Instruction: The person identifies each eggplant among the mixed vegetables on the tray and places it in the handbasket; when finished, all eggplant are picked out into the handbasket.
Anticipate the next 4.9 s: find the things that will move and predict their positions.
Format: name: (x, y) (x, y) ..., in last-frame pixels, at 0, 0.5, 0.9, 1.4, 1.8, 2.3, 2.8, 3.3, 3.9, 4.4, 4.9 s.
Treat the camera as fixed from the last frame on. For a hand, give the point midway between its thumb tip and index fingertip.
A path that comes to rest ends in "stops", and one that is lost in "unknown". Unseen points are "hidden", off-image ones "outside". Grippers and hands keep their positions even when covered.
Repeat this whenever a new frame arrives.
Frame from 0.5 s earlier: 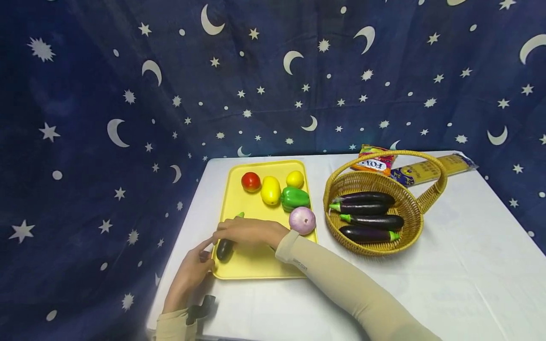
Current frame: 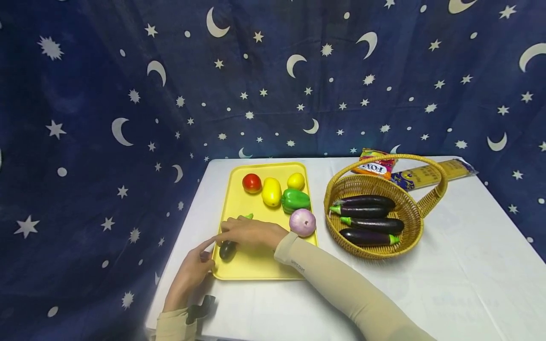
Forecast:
dark purple eggplant with green stem: (234, 237) (239, 235) (254, 230) (275, 226) (305, 222) (347, 219) (365, 217) (363, 227) (367, 221) stops
right hand: (227, 247) (231, 245) (244, 240) (268, 235) (295, 233) (337, 225) (355, 218) (353, 223) (359, 219) stops

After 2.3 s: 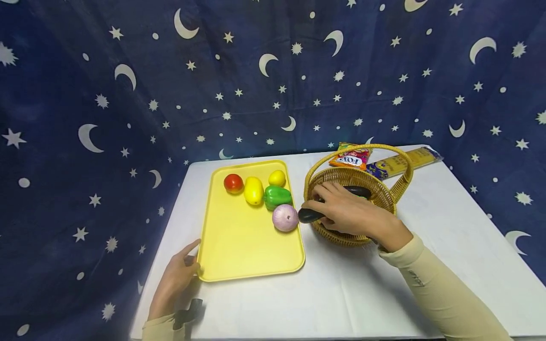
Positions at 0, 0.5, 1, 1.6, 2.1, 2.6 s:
dark purple eggplant with green stem: (325, 210) (342, 208) (342, 218) (346, 211) stops
right hand: (315, 217) (331, 209) (331, 215) (336, 210) stops

